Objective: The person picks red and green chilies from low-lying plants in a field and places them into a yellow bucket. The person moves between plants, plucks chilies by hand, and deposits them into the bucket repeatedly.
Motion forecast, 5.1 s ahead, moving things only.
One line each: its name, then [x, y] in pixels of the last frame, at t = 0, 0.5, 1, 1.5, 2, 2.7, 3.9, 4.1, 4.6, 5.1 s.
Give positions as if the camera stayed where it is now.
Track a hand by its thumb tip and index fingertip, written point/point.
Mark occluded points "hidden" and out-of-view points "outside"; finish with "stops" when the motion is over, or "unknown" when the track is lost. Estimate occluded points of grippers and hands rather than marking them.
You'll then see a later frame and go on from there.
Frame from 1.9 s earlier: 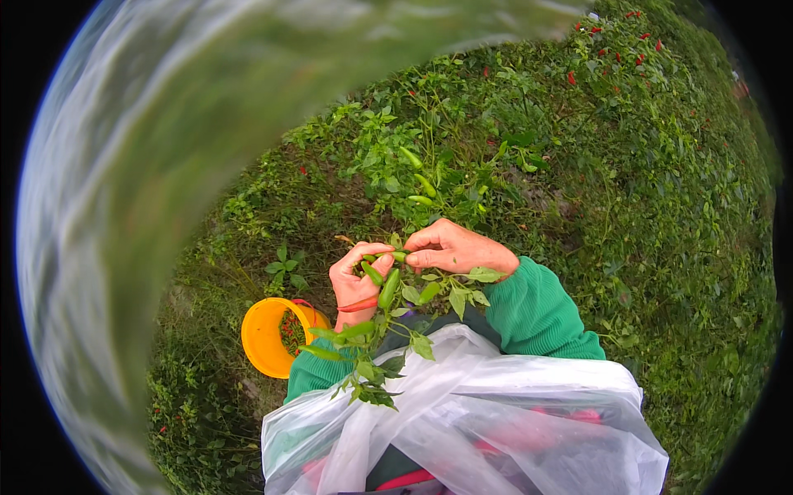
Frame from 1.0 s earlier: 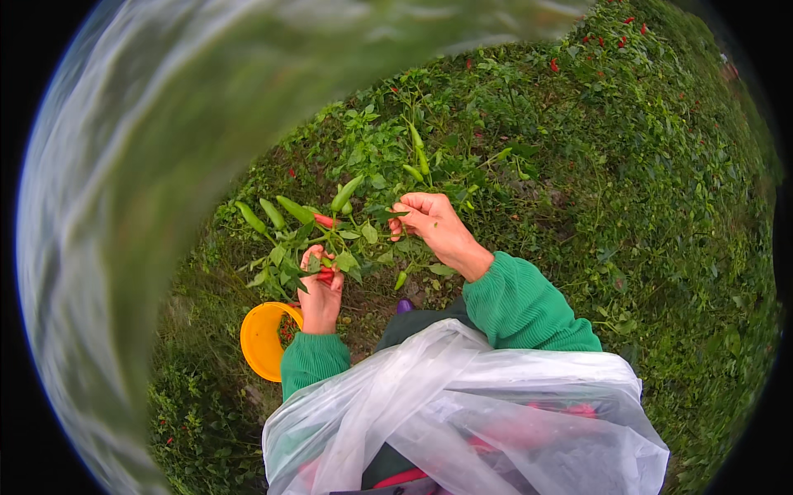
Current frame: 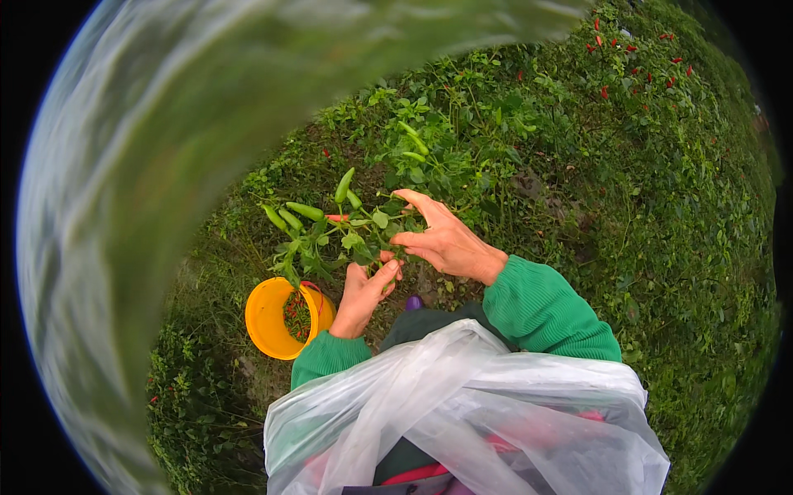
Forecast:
leafy chili branch with red and green chilies: [339, 230] [342, 250] [336, 270] [356, 305] [381, 320] [385, 331] [383, 323] [384, 323] [385, 312] [383, 317]
handful of picked chilies: hidden hidden hidden [332, 274] [347, 280] [337, 274] [342, 283] [343, 269] [328, 295] [332, 282]
left hand: [395, 260]/[398, 263] [397, 256]/[397, 261] [354, 263]/[361, 258] [358, 273]/[368, 262] [379, 276]/[377, 268] [347, 266]/[363, 263] [365, 267]/[363, 260] [325, 250]/[336, 249] [355, 302]/[352, 280] [352, 272]/[356, 268]
right hand: [410, 251]/[400, 242] [411, 255]/[412, 253] [399, 273]/[406, 270] [407, 300]/[406, 289] [400, 281]/[393, 276] [405, 293]/[401, 292] [389, 275]/[391, 278] [391, 272]/[393, 274] [387, 271]/[392, 271] [389, 293]/[390, 288]

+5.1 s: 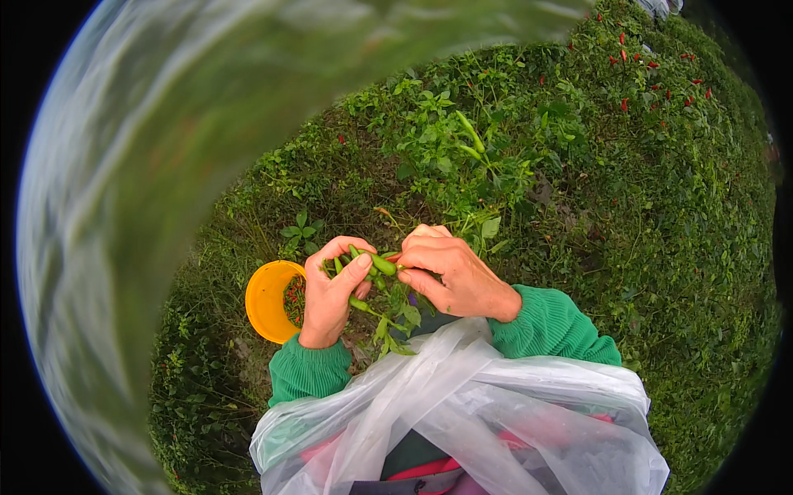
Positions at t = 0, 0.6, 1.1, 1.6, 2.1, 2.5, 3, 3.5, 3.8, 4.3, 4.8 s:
leafy chili branch with red and green chilies: [395, 304] [406, 302] [395, 300] [396, 302] [401, 316] [391, 307] [398, 321] [418, 316] [425, 316] [455, 333] [463, 334]
handful of picked chilies: [346, 265] [249, 292] hidden hidden hidden hidden hidden hidden hidden hidden hidden
handful of picked chilies: hidden hidden hidden hidden [375, 286] [348, 315] [366, 303] [381, 293] [395, 280] [367, 230] [404, 280]
left hand: [368, 256]/[372, 253] [236, 280]/[245, 280] [236, 267]/[245, 260] [381, 288]/[378, 277] [362, 269]/[378, 281] [371, 327]/[365, 302] [394, 336]/[379, 328] [410, 299]/[405, 272] [422, 271]/[426, 262] [361, 213]/[367, 219] [429, 288]/[428, 271]
right hand: [404, 280]/[405, 276] [421, 280]/[424, 273] [413, 289]/[414, 274] [406, 299]/[403, 284] [401, 302]/[400, 301] [401, 294]/[394, 289] [396, 333]/[398, 328] [424, 354]/[420, 347] [429, 355]/[437, 351] [455, 363]/[478, 361] [467, 324]/[468, 323]

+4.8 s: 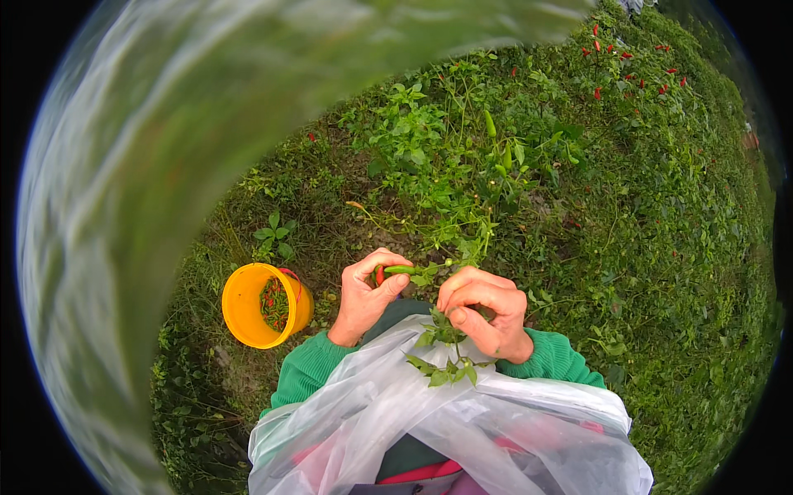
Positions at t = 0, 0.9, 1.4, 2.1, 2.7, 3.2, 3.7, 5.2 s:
leafy chili branch with red and green chilies: [446, 324] [466, 318] [512, 293] hidden hidden hidden hidden hidden
handful of picked chilies: [382, 273] [433, 309] [342, 214] [377, 236] [377, 247] [445, 212] [452, 255] [403, 244]
chili branch with green chilies: [499, 147] [499, 147] [499, 147] [499, 147] [499, 147] [499, 147] [487, 206] [421, 212]
left hand: [407, 280]/[406, 263] [447, 294]/[449, 283] [338, 195]/[349, 195] [376, 223]/[391, 222] [375, 225]/[381, 233] [458, 218]/[466, 218] [464, 262]/[470, 257] [415, 233]/[412, 224]
right hand: [450, 314]/[450, 312] [461, 290]/[461, 293] [504, 289]/[509, 290] [403, 225]/[396, 209] [392, 250]/[390, 248] [386, 296]/[391, 296] [490, 239]/[491, 218] [421, 239]/[425, 237]

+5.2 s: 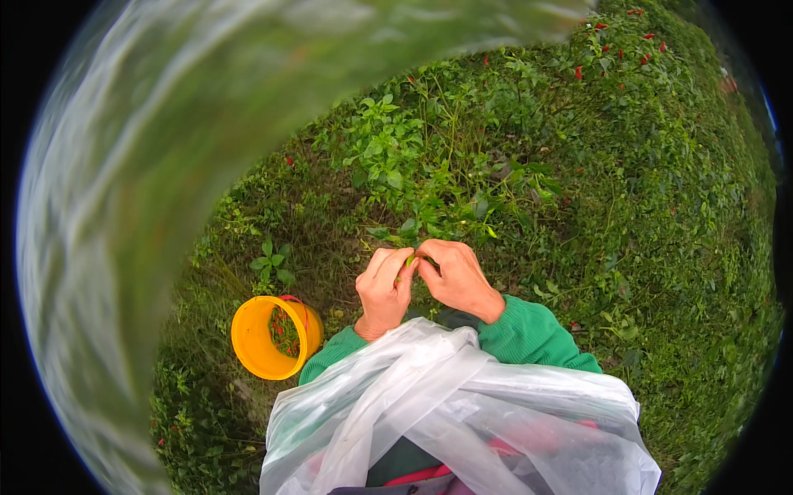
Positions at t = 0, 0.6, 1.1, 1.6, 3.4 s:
handful of picked chilies: [401, 272] [369, 281] [355, 275] [370, 281] [410, 247]
chili branch with green chilies: [415, 250] [403, 255] [402, 258] [409, 286] [460, 239]
left hand: [412, 258]/[408, 250] [357, 250]/[371, 250] [376, 261]/[376, 257] [388, 266]/[387, 263] [431, 241]/[427, 233]
right hand: [419, 262]/[422, 259] [414, 268]/[421, 264] [415, 274]/[398, 236] [416, 287]/[410, 273] [453, 250]/[441, 238]

